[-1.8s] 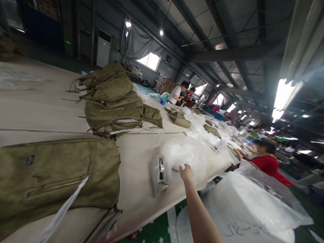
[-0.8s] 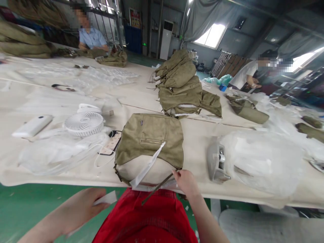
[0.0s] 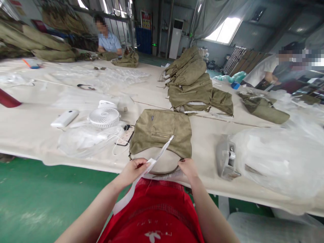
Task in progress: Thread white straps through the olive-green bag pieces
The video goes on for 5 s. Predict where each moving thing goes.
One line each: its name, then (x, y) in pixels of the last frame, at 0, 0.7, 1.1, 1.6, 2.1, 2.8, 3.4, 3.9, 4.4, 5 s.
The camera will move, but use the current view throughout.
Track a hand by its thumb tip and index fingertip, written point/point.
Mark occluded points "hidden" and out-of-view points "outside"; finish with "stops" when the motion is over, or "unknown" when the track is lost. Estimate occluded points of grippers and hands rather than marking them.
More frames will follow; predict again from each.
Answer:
white strap sleeve: (131, 192) (131, 190) (135, 188) (145, 180) (161, 173) (159, 174) (159, 180) (156, 183) (158, 181) (159, 180)
left hand: (150, 166)/(147, 172) (149, 176)/(146, 182) (153, 177)/(152, 182) (157, 171)/(155, 179) (164, 168)/(162, 175) (174, 167)/(171, 171) (178, 167)/(173, 172) (177, 164)/(174, 169) unknown
right hand: (180, 163)/(180, 167) (173, 167)/(170, 167) (170, 166)/(168, 167) (172, 166)/(168, 168) (170, 167)/(168, 172) (186, 164)/(182, 173) (190, 165)/(188, 165) (185, 169)/(181, 167) (189, 169)/(185, 166) (187, 170)/(183, 168)

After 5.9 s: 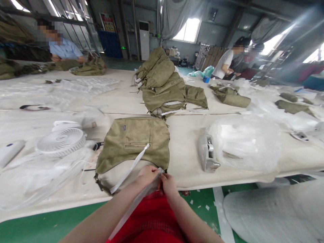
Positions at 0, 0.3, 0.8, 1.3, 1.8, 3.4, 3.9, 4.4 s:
white strap sleeve: (137, 201) (142, 194) (161, 177) (122, 206) (132, 211) (152, 187) (159, 184) (154, 189)
left hand: (160, 170)/(159, 177) (162, 169)/(161, 175) (158, 176)/(160, 177) (158, 180)/(160, 177) (159, 177)/(157, 183) (160, 172)/(157, 180) (158, 178)/(158, 184) (159, 175)/(156, 183)
right hand: (161, 173)/(158, 179) (162, 171)/(160, 179) (160, 174)/(161, 181) (161, 174)/(161, 183) (160, 173)/(160, 181) (217, 171)/(217, 175) (162, 176)/(163, 181) (160, 180)/(158, 184)

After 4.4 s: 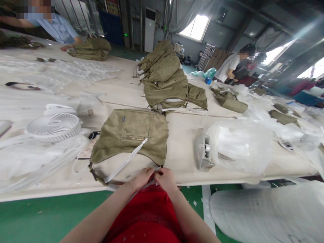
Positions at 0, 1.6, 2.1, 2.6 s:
white strap sleeve: (149, 182) (153, 181) (133, 203) (130, 188)
left hand: (156, 170)/(152, 177) (148, 182)/(153, 178) (153, 178)/(151, 178) (139, 168)/(148, 178)
right hand: (156, 174)/(154, 178) (155, 172)/(155, 178) (154, 172)/(153, 179) (157, 159)/(156, 170)

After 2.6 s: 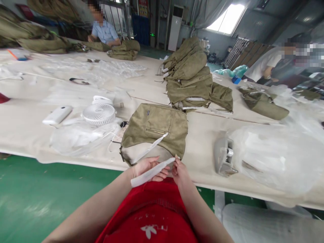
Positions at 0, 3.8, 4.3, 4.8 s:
right hand: (177, 153)/(174, 163) (205, 119)/(211, 122) (177, 116)/(182, 111) (175, 127)/(175, 129)

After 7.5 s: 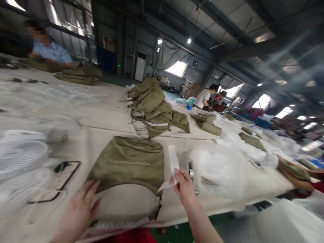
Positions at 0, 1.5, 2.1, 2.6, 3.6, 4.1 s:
olive-green bag: (129, 165) (129, 176) (130, 173) (131, 171) (135, 171) (136, 170)
white strap sleeve: (173, 169) outside outside outside hidden outside
left hand: (105, 195)/(101, 183) outside outside outside unknown
right hand: (176, 169)/(172, 172) (53, 239)/(55, 242) (51, 238)/(54, 239) outside (63, 236)/outside (73, 231)/(79, 223)

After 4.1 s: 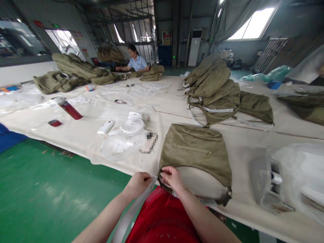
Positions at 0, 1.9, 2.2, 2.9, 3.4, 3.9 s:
white strap sleeve: (134, 209) (140, 213) (141, 206) (145, 200) (145, 195) (145, 202)
left hand: (152, 179)/(149, 187) (158, 174)/(157, 178) (157, 172)/(156, 175) (159, 166)/(156, 171) (160, 163)/(158, 166) (160, 168)/(155, 177)
right hand: (161, 173)/(162, 170) (164, 170)/(167, 171) (162, 166)/(165, 167) stops

